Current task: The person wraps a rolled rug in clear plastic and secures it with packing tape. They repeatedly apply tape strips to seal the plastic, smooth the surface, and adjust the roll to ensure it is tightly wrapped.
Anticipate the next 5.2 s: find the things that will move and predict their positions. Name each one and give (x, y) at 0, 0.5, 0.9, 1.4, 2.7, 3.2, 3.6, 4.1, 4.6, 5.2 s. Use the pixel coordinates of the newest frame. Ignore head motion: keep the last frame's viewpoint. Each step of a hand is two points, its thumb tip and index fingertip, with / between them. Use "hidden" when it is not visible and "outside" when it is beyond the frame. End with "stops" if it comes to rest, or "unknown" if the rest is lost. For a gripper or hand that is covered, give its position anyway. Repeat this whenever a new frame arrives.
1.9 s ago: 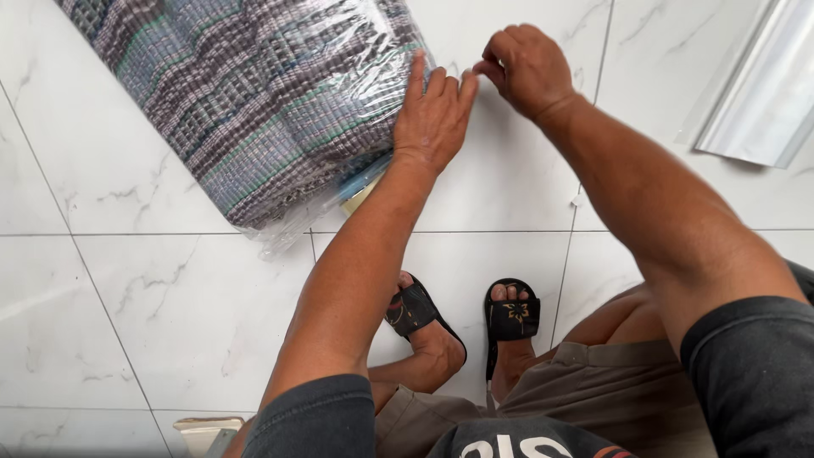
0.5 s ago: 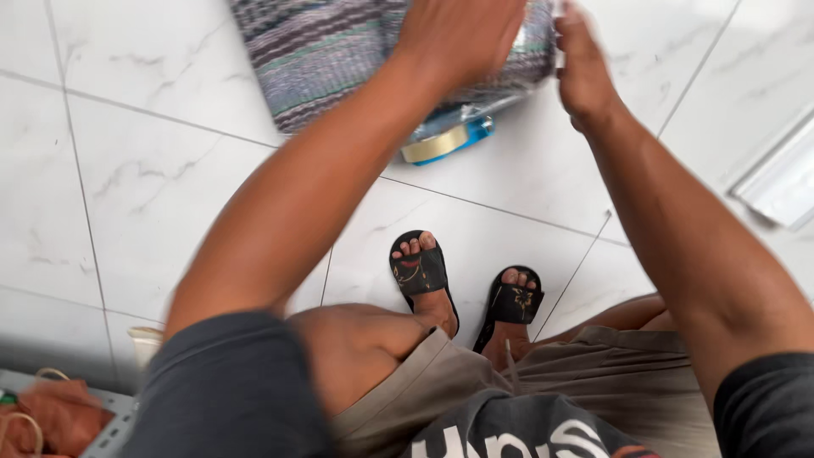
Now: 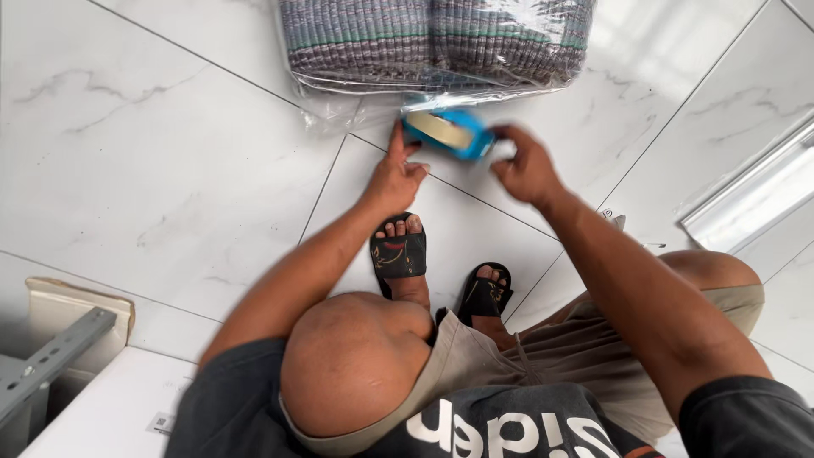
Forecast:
striped woven rug wrapped in clear plastic: (432, 41) (432, 41) (432, 41) (432, 41) (432, 41) (432, 41) (432, 41) (432, 41) (454, 59) (441, 58)
blue tape dispenser with tape roll: (445, 132) (436, 152) (437, 158) (439, 153) (443, 151) (440, 152) (440, 152) (440, 152) (440, 152) (416, 157)
left hand: (424, 167)/(396, 123) (450, 207)/(448, 179) (448, 207)/(457, 176) (467, 199)/(469, 172) (466, 192)/(448, 198) (462, 201)/(447, 201) (462, 192)/(444, 193) (360, 179)/(354, 157) (302, 135)/(312, 131) (330, 120)/(326, 122)
right hand: (495, 164)/(491, 130) (459, 188)/(459, 184) (461, 181)/(464, 183) (483, 233)/(492, 241) (490, 252)/(505, 259) (484, 250)/(495, 253) (487, 243)/(500, 248) (495, 147)/(494, 135) (476, 105)/(481, 109) (428, 155)/(440, 120)

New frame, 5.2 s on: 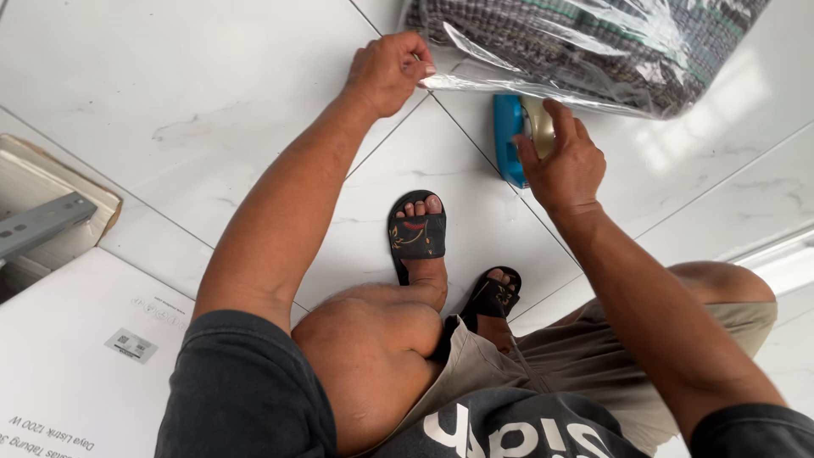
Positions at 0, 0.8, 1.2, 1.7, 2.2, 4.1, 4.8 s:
blue tape dispenser with tape roll: (521, 137) (514, 168) stops
left hand: (433, 69)/(427, 69) (426, 72)/(426, 70) (425, 82)/(419, 82) (421, 50)/(424, 50) (431, 46)/(424, 51) unknown
right hand: (523, 140)/(551, 109) (502, 109)/(506, 95) (510, 85)/(508, 84) (497, 77)/(494, 81) (482, 77)/(485, 61) (514, 228)/(512, 234) (520, 245)/(520, 252)

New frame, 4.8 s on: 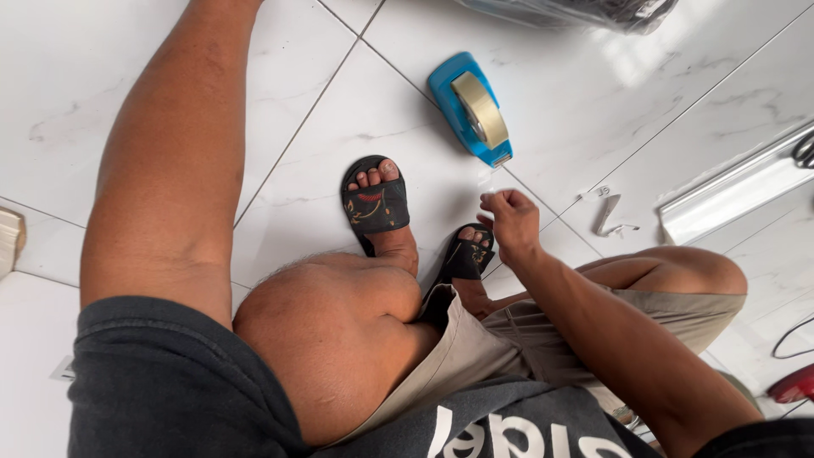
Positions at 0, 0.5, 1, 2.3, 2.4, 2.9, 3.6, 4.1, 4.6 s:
blue tape dispenser with tape roll: (471, 109) (471, 109) (471, 109) (462, 118) (470, 117) (493, 127) (509, 124) stops
strip of clear tape: hidden (523, 194) (538, 184) (484, 191) (478, 193) (454, 201) (454, 201) (441, 199) (458, 210)
right hand: (488, 196)/(490, 203) (542, 218)/(560, 228) (586, 218)/(597, 212) (488, 198)/(492, 213) (478, 201)/(484, 215) (444, 210)/(452, 225) (445, 219)/(446, 241) (437, 211)/(435, 230) (449, 236)/(454, 251)

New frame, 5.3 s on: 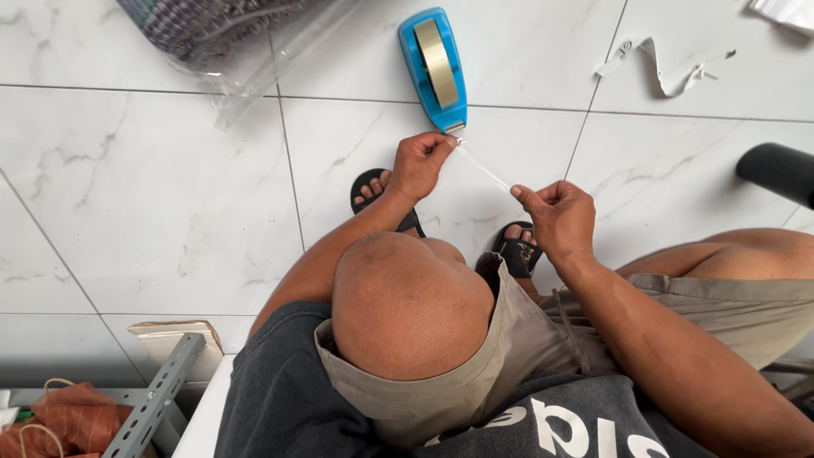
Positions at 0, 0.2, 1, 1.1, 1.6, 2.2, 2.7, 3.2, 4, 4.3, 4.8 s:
striped woven rug wrapped in clear plastic: (229, 28) (229, 28) (229, 28) (229, 28) (229, 28) (229, 28) (229, 28) (229, 28) (229, 28) outside outside
strip of clear tape: (485, 168) (480, 175) (453, 152) (451, 150) (360, 185) (181, 337) hidden hidden (222, 103) (189, 96) hidden
left hand: (456, 141)/(457, 148) (460, 154)/(457, 154) (454, 165)/(447, 167) (451, 164)/(442, 167) (345, 188)/(339, 183) (120, 364)/(80, 366) (225, 197)/(202, 193) (247, 140)/(244, 140) (206, 111)/(204, 106) (188, 98)/(183, 90) (214, 99)/(184, 71)
right hand: (513, 190)/(530, 209) (502, 199)/(520, 215) (452, 145)/(457, 147) (447, 140)/(455, 146) (431, 182)/(437, 167) (254, 275)/(241, 245) (294, 178)/(307, 178) (268, 87)/(283, 91) (229, 120)/(217, 90) (193, 107)/(183, 82) (166, 122)/(168, 118)

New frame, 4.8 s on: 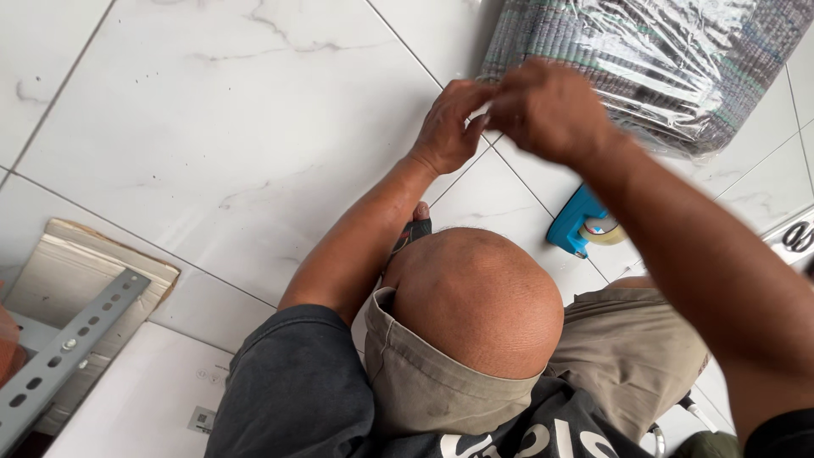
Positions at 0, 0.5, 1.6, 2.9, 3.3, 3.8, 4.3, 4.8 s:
striped woven rug wrapped in clear plastic: (642, 66) (667, 78) (672, 78) (663, 70) (661, 60) (655, 15) outside outside
left hand: (490, 120)/(501, 90) (485, 145)/(519, 125) (475, 140)/(480, 129) (499, 110)/(487, 108) (500, 73)/(498, 78) (501, 62)/(503, 60) (509, 65)/(505, 66) (505, 57)/(509, 65)
right hand: (488, 119)/(488, 117) (498, 181)/(501, 175) (513, 147)/(520, 117) (513, 215)/(513, 192) (529, 189)/(532, 182) (509, 91)/(507, 66) (493, 71)/(488, 40) (494, 82)/(486, 44)

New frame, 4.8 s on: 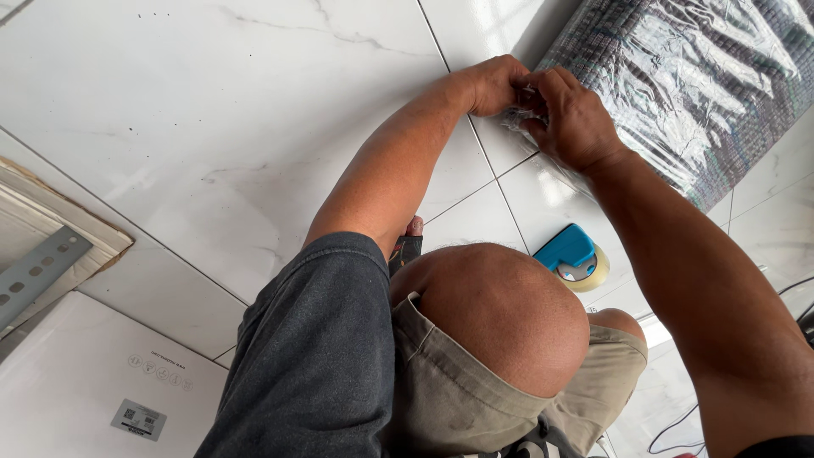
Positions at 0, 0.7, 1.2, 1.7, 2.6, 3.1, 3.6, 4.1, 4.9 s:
striped woven rug wrapped in clear plastic: (680, 87) (685, 74) (680, 65) (682, 67) (774, 136) (741, 193) stops
blue tape dispenser with tape roll: (571, 258) (571, 258) (571, 258) (571, 258) (571, 258) (571, 258) (571, 258) (593, 243) (601, 230)
strip of clear tape: (528, 99) (532, 89) (548, 73) hidden hidden hidden hidden hidden hidden
left hand: (529, 99)/(530, 107) (525, 135)/(513, 98) (527, 132)/(535, 84) (520, 142)/(518, 92) (638, 42)/outside (496, 266)/(494, 262) (491, 266)/(490, 266) (536, 278)/(546, 267) (566, 263)/(563, 254)
right hand: (521, 123)/(525, 85) (533, 78)/(540, 72) (557, 53)/(568, 54) (570, 40)/(579, 38) (673, 279)/(679, 273) (546, 295)/(536, 279) (549, 285)/(540, 287) (559, 289)/(549, 286) (572, 304)/(563, 302)

